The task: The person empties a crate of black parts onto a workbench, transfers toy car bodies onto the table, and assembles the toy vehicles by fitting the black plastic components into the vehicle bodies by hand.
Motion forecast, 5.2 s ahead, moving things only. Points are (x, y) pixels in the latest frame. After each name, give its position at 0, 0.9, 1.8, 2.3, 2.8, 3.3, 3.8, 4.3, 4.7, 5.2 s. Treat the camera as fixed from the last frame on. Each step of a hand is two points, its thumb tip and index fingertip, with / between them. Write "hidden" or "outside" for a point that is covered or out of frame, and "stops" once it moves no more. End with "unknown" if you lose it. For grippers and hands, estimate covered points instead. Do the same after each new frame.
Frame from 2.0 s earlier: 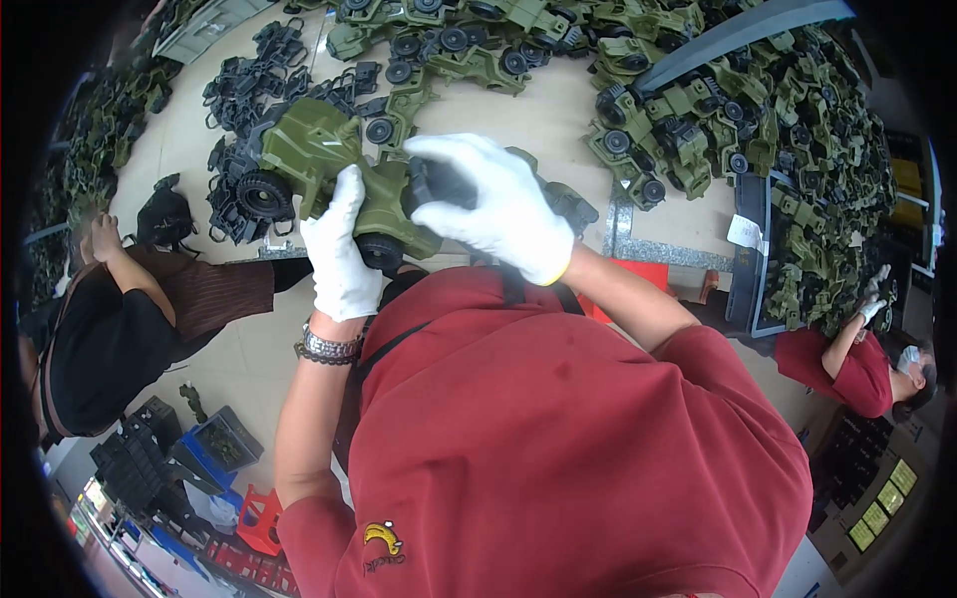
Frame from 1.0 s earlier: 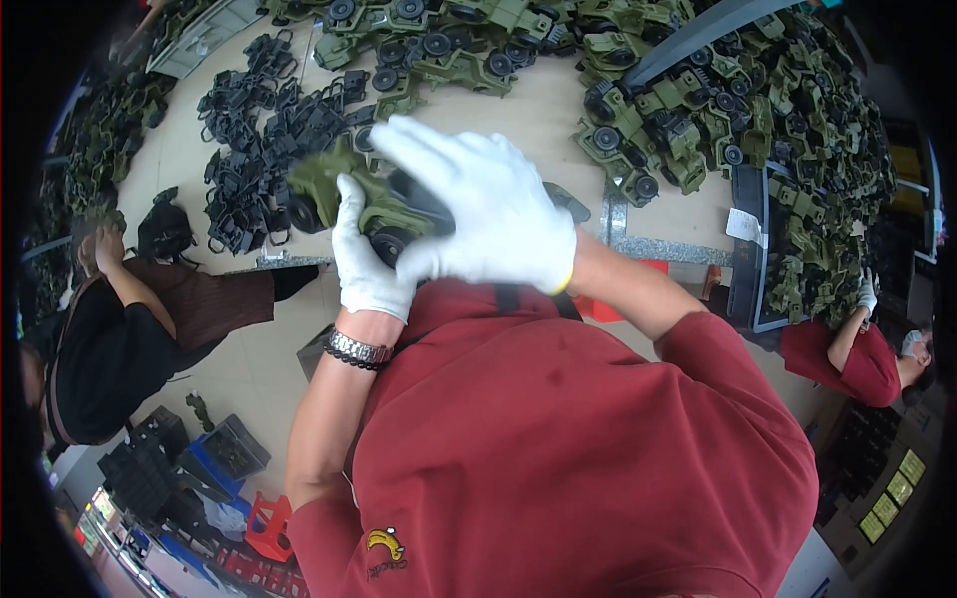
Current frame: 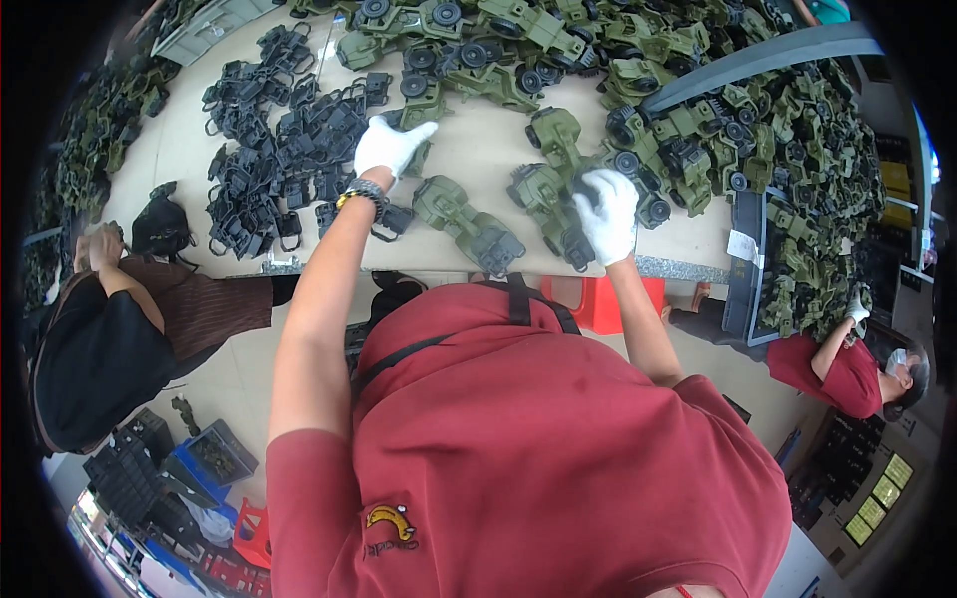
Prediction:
green toy jeep: (416, 120) (314, 157) (384, 146) (403, 163) (413, 161) (417, 164) (424, 223) (493, 186) (500, 173) (497, 180)
green toy jeep: (493, 85) (493, 85) (493, 85) (493, 85) (493, 85) (493, 85) (493, 85) (493, 85) (493, 85) (465, 97)
black plastic seat frame: (392, 218) hidden (509, 269) (502, 191) (526, 206) (521, 214) hidden hidden hidden (521, 217)
left hand: (434, 129)/(379, 122) (283, 169)/(318, 142) (386, 147)/(398, 129) (433, 164)/(432, 149) (453, 173)/(448, 153) (468, 179)/(453, 157) (425, 178)/(459, 179) (472, 156)/(520, 178) (420, 209)/(420, 210) (435, 219)/(427, 211)
right hand: (578, 198)/(588, 177) (385, 228)/(377, 221) (503, 292)/(502, 279) (488, 246)/(489, 145) (529, 257)/(522, 152) (524, 266)/(509, 162) (479, 299)/(483, 171) (523, 175)/(535, 149) (499, 210)/(517, 187) (488, 115)/(474, 84)

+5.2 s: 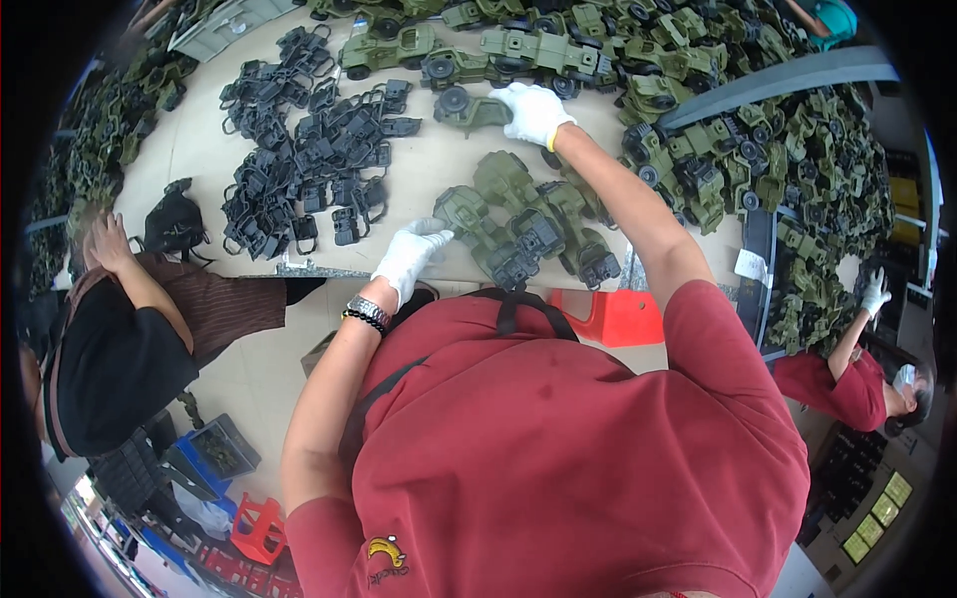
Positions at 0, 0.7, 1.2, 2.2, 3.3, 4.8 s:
green toy jeep: (486, 109) (328, 209) (304, 233) (382, 204) (424, 192) (490, 156)
black plastic seat frame: (399, 129) (399, 129) (423, 129) (522, 304) (521, 248) (512, 131)
left hand: (452, 231)/(444, 222) (324, 205)/(336, 181) (265, 222)/(309, 195) (374, 194)/(373, 168) (451, 199)/(424, 164) (473, 165)/(469, 191)
right hand: (507, 128)/(494, 95) (404, 143)/(403, 132) (407, 116)/(409, 111) (526, 328)/(499, 284) (522, 275)/(512, 206) (566, 62)/(563, 33)

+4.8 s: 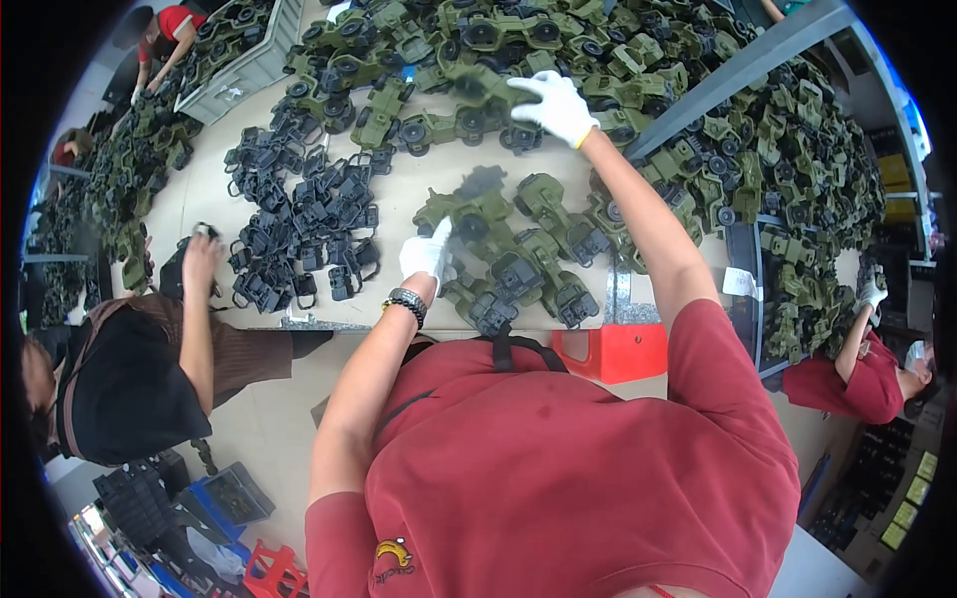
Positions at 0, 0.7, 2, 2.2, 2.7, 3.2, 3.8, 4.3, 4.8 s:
green toy jeep: (464, 211) (485, 173) stops
green toy jeep: (490, 93) (340, 255) (291, 291) (301, 264) (320, 247) (326, 237) (339, 228) (357, 225) (364, 225)
black plastic seat frame: hidden hidden (351, 194) (379, 197) (402, 221) (412, 232) (436, 247) (449, 256) (456, 264)
left hand: (449, 220)/(448, 245) (343, 280)/(357, 220) (281, 285)/(296, 265) (298, 254)/(312, 243) (318, 240)/(328, 227) (329, 234)/(339, 211) (356, 230)/(350, 200) (379, 229)/(365, 203) (380, 225)/(374, 204)
right hand: (520, 110)/(514, 83) (404, 227)/(376, 251) (373, 178)/(353, 153) (397, 172)/(374, 153) (413, 221)/(390, 187) (442, 241)/(403, 215) (457, 269)/(411, 216) (446, 291)/(422, 214) (448, 301)/(428, 218)

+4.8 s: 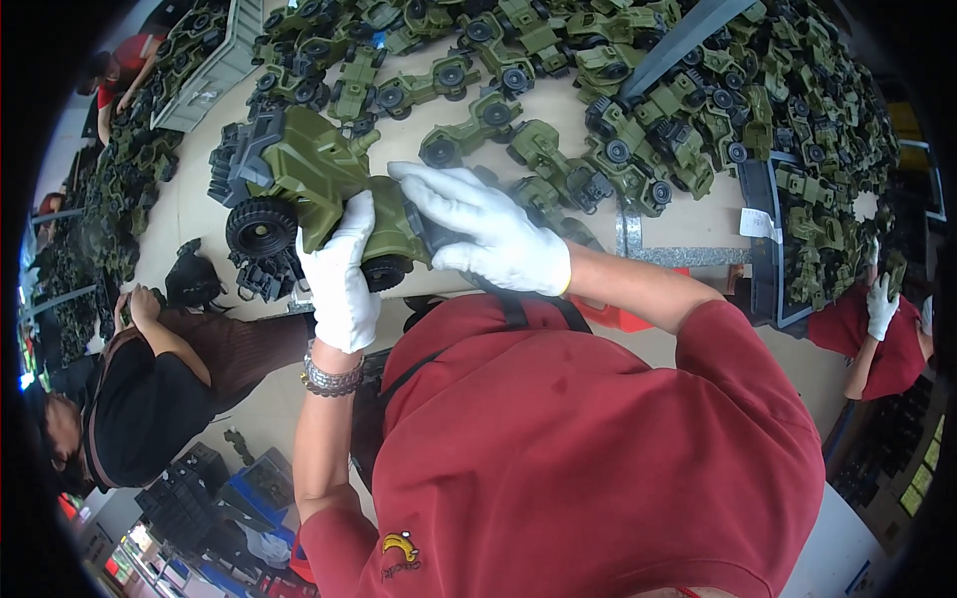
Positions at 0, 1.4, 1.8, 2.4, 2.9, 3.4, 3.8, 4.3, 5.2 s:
green toy jeep: (471, 130) (460, 141) (477, 135) (546, 189) (550, 195) (546, 198) (557, 199) (547, 202) (567, 203)
green toy jeep: (336, 202) (413, 270) (423, 278) (435, 277) (430, 272) (417, 249) (416, 243) (415, 237) (431, 266)
green toy jeep: (550, 209) (550, 209) (550, 209) (550, 209) (550, 209) (545, 217) (516, 208) (519, 198) (530, 217)
black plastic seat frame: (515, 242) (515, 242) (515, 242) (515, 242) (515, 242) (497, 243) (486, 236) (470, 217) (496, 228)
black plastic seat frame: (440, 227) (456, 286) (461, 296) (470, 303) (462, 299) (441, 280) (433, 275) (431, 276) (451, 304)
left hand: (351, 199)/(345, 178) (409, 261)/(424, 261) (422, 278)/(437, 272) (429, 290)/(450, 271) (413, 268)/(444, 257) (410, 245)/(429, 240) (405, 235)/(427, 231) (406, 237)/(425, 229) (418, 264)/(438, 256)
right hand: (435, 267)/(398, 184) (483, 126)/(477, 124) (519, 136)/(507, 112) (553, 185)/(569, 155) (558, 190)/(601, 170) (545, 191)/(581, 205) (563, 187)/(570, 189) (560, 198)/(555, 183) (568, 210)/(555, 189)

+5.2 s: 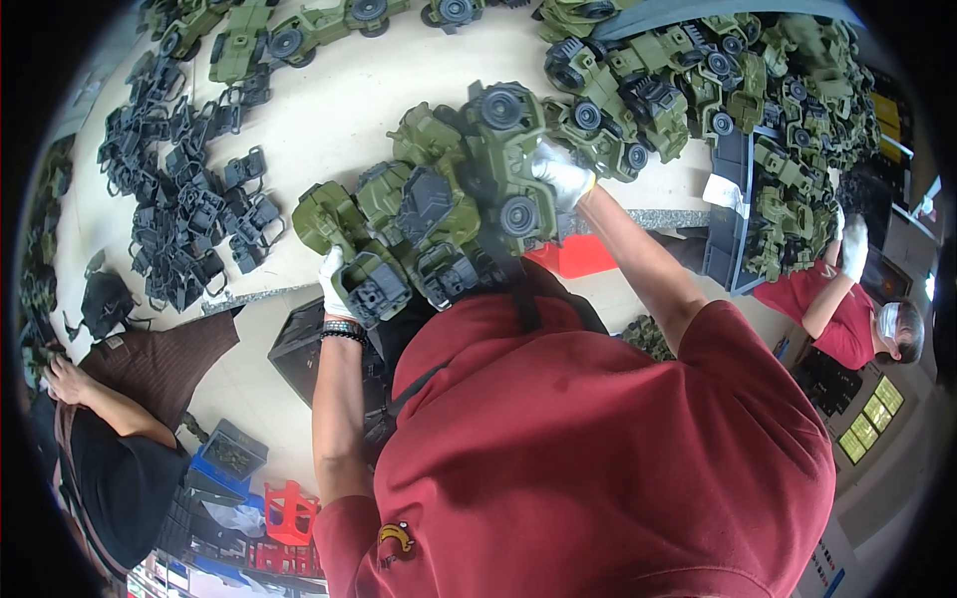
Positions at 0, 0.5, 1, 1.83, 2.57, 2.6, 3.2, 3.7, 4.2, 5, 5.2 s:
green toy jeep: (434, 176) (420, 164) (410, 166) (375, 106) (228, 132) (227, 137) (242, 224) (255, 431) (279, 509) (263, 551) (263, 552)
green toy jeep: (511, 161) (506, 149) (491, 154) (465, 97) (322, 101) (315, 106) (287, 162) (250, 424) (253, 508) (231, 540) (229, 538)
green toy jeep: (350, 248) (348, 246) (339, 249) (305, 200) (214, 261) (217, 265) (293, 327) (326, 489) (335, 551) (290, 593) (287, 592)
green toy jeep: (407, 227) (405, 228) (394, 230) (374, 182) (265, 215) (266, 219) (306, 261) (312, 434) (317, 507) (284, 559) (281, 556)
green toy jeep: (478, 239) (461, 239) (453, 244) hidden hidden hidden hidden hidden hidden hidden hidden
black plastic seat frame: (425, 202) (411, 185) (394, 189) (355, 130) (211, 200) (211, 203) (252, 283) (280, 484) (297, 547) hidden hidden
black plastic seat frame: (377, 287) (381, 282) (370, 283) (351, 239) (271, 292) (275, 294) (357, 326) (362, 482) (351, 543) (301, 587) (298, 584)
left hand: (334, 245)/(357, 229) (337, 242)/(355, 225) (332, 244)/(351, 230) (289, 204)/(315, 180) (180, 309)/(196, 266) (181, 318)/(194, 276) (269, 419)/(261, 385) (326, 503)/(310, 478) (341, 549)/(324, 530) (313, 592)/(299, 577) (302, 591)/(291, 573)
right hand: (514, 173)/(497, 142) (510, 154)/(491, 150) (503, 157)/(487, 146) (487, 109)/(465, 96) (368, 95)/(346, 65) (366, 92)/(345, 64) (341, 78)/(327, 81) (253, 409)/(235, 394) (255, 516)/(255, 511) (212, 550)/(216, 546) (211, 542)/(214, 542)

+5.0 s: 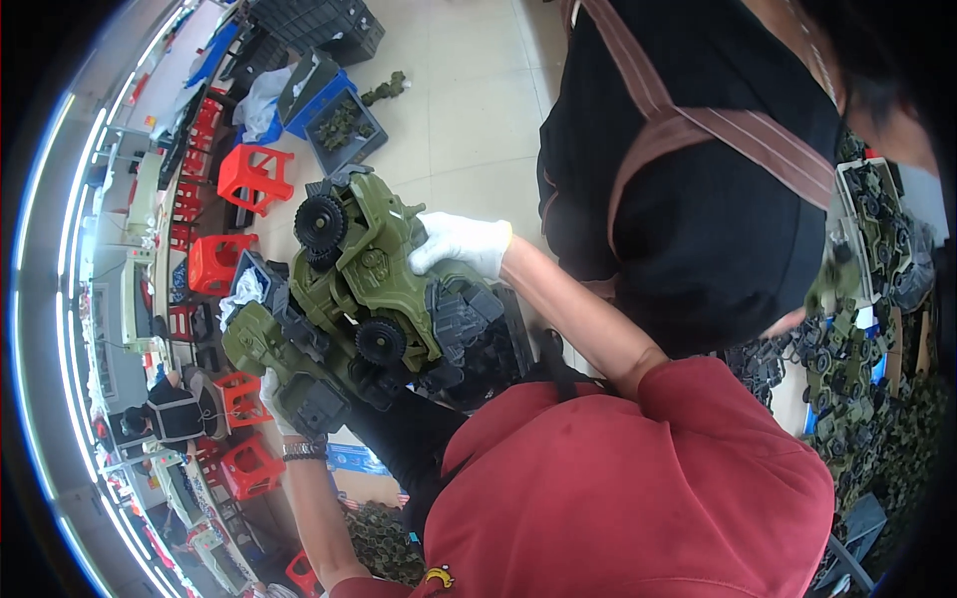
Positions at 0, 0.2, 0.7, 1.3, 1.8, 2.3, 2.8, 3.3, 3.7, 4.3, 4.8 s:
green toy jeep: (326, 284) (322, 280) (350, 213) (383, 90) (500, 2) (595, 21) (708, 24) (727, 49) (719, 55) hidden hidden
green toy jeep: (381, 269) (382, 260) (405, 198) (410, 91) (515, 21) (588, 29) (713, 27) (759, 57) (764, 87) (738, 16) hidden
green toy jeep: (284, 366) (284, 355) (298, 236) (326, 53) outside outside outside (720, 1) (733, 11) outside hidden
green toy jeep: (332, 344) (330, 333) hidden hidden (466, 21) (557, 26) (662, 36) (677, 29) (677, 29) (677, 29) hidden
green toy jeep: hidden hidden hidden hidden hidden (543, 42) (650, 46) (674, 49) (674, 49) (674, 49) hidden
black plastic seat frame: (316, 405) (314, 393) (317, 285) (315, 97) outside outside outside hidden hidden hidden hidden
left hand: (264, 369)/(280, 338) (264, 352)/(287, 326) (291, 253)/(312, 237) (321, 73)/(350, 75) outside outside outside outside/(735, 10) (741, 14)/(737, 36) outside outside/(456, 1)
right hand: (410, 269)/(392, 253) (415, 260)/(387, 236) (424, 194)/(408, 177) (411, 83)/(416, 74) (517, 10)/(527, 1) (583, 26)/(596, 25) (705, 30)/(702, 28) (757, 43)/(753, 49) (788, 81)/(785, 97) (703, 22)/(705, 7) outside

